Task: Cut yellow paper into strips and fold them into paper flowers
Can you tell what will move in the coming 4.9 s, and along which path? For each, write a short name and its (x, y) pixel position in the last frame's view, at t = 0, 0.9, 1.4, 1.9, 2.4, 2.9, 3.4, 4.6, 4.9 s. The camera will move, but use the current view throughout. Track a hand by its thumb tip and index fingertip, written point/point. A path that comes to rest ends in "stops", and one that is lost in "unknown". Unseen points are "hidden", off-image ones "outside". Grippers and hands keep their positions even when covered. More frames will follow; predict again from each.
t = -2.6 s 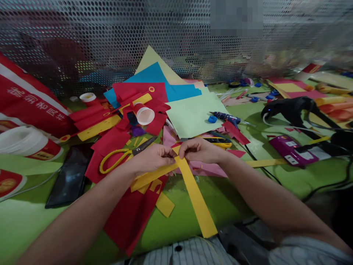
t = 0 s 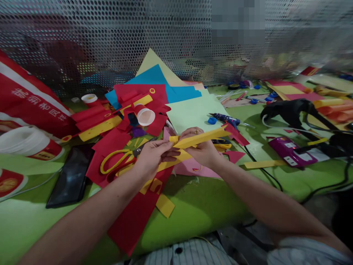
left hand: (177, 144)/(177, 146) (175, 143)/(175, 146) (178, 144)/(179, 146) (181, 148)/(182, 145) (178, 149)/(180, 153) (176, 143)/(173, 147) (178, 143)/(174, 146) (178, 143)/(181, 146) (177, 142)/(178, 146)

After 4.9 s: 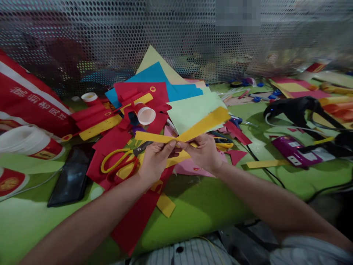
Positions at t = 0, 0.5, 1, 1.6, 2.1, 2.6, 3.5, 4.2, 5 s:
folded yellow paper strip: (178, 140) (176, 147) (177, 148) (177, 148) (176, 150) (178, 141) (175, 144) (174, 144) (179, 148)
left hand: (178, 141)/(179, 146) (180, 144)/(178, 140) (184, 153)/(180, 144) (182, 152)/(181, 145) (182, 151)/(179, 144) (179, 150)/(179, 149) (178, 142)/(177, 146) (177, 140)/(177, 142) (181, 150)/(182, 149)
right hand: (177, 143)/(181, 147) (183, 146)/(176, 147) (180, 148)/(178, 144) (184, 142)/(182, 136) (186, 148)/(174, 148) (180, 141)/(178, 144) (181, 144)/(179, 145) (181, 150)/(172, 146) (178, 144)/(181, 146)

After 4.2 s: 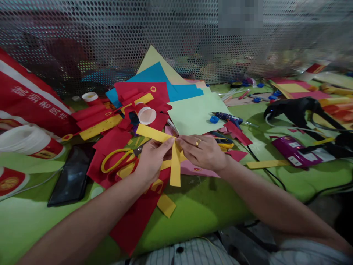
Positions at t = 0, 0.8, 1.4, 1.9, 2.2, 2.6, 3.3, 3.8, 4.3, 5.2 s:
folded yellow paper strip: (175, 144) (180, 148) (179, 156) (180, 156) (178, 154) (178, 154) (180, 158) (181, 160) (180, 161) (181, 156)
left hand: (177, 140)/(178, 142) (182, 150)/(182, 149) (178, 158)/(182, 153) (179, 159)/(183, 157) (178, 156)/(182, 153) (179, 158)/(182, 156) (183, 160)/(180, 163) (180, 163)/(180, 166) (179, 163)/(177, 166) (175, 152)/(174, 159)
right hand: (182, 150)/(173, 146) (178, 144)/(181, 146) (187, 151)/(185, 154) (180, 153)/(180, 150) (177, 153)/(179, 150) (178, 157)/(178, 151) (181, 156)/(181, 153) (187, 157)/(183, 160) (180, 162)/(179, 152) (178, 150)/(179, 153)

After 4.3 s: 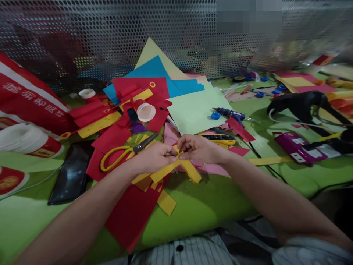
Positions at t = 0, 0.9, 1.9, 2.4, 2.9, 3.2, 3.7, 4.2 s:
folded yellow paper strip: (180, 158) (181, 153) (178, 141) (180, 136) (181, 137) stops
left hand: (178, 160)/(177, 164) (175, 150)/(174, 157) (179, 141)/(176, 146) (180, 143)/(180, 147) (179, 144)/(179, 147) (179, 144)/(179, 148) (179, 148)/(178, 151) (178, 139)/(175, 142)
right hand: (180, 160)/(179, 149) (178, 147)/(178, 151) (180, 143)/(180, 146) (178, 137)/(186, 143) (177, 137)/(185, 142) (177, 138)/(183, 139) (178, 144)/(182, 147) (180, 137)/(178, 142)

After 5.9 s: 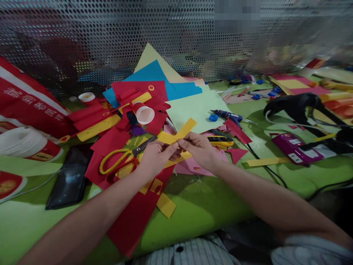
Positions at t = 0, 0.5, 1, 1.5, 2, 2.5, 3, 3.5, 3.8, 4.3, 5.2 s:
folded yellow paper strip: (176, 139) (177, 139) (176, 140) (175, 142) (175, 145) (174, 146) (176, 146) (177, 148) (180, 156) stops
left hand: (182, 145)/(181, 149) (180, 144)/(180, 154) (180, 145)/(177, 153) (177, 141)/(176, 154) (175, 139)/(177, 151) (177, 145)/(176, 151) (178, 150)/(178, 152) (178, 155)/(180, 158) (177, 158)/(180, 160) (176, 155)/(176, 161) (177, 154)/(173, 163)
right hand: (177, 141)/(180, 145) (178, 139)/(184, 149) (177, 142)/(183, 150) (175, 145)/(176, 143) (183, 147)/(172, 145) (184, 150)/(172, 146) (176, 143)/(177, 147) (180, 149)/(175, 146) (185, 152)/(180, 156) (176, 155)/(181, 151) (176, 156)/(176, 152)

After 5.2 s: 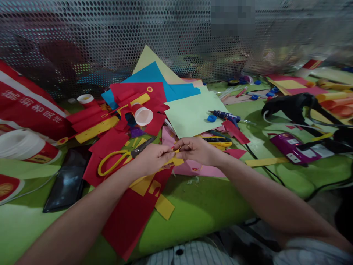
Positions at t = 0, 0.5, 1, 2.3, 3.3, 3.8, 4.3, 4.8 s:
folded yellow paper strip: (176, 157) (177, 157) (171, 145) (176, 143) (177, 151) stops
left hand: (175, 155)/(171, 164) (175, 157)/(174, 162) (172, 144)/(168, 147) (176, 144)/(174, 149) (183, 152)/(177, 154) stops
right hand: (175, 158)/(174, 154) (176, 152)/(179, 158) (177, 151)/(171, 152) (177, 144)/(182, 142) (181, 152)/(182, 153) (179, 148)/(182, 148) (177, 148)/(182, 147) (176, 149)/(184, 144)

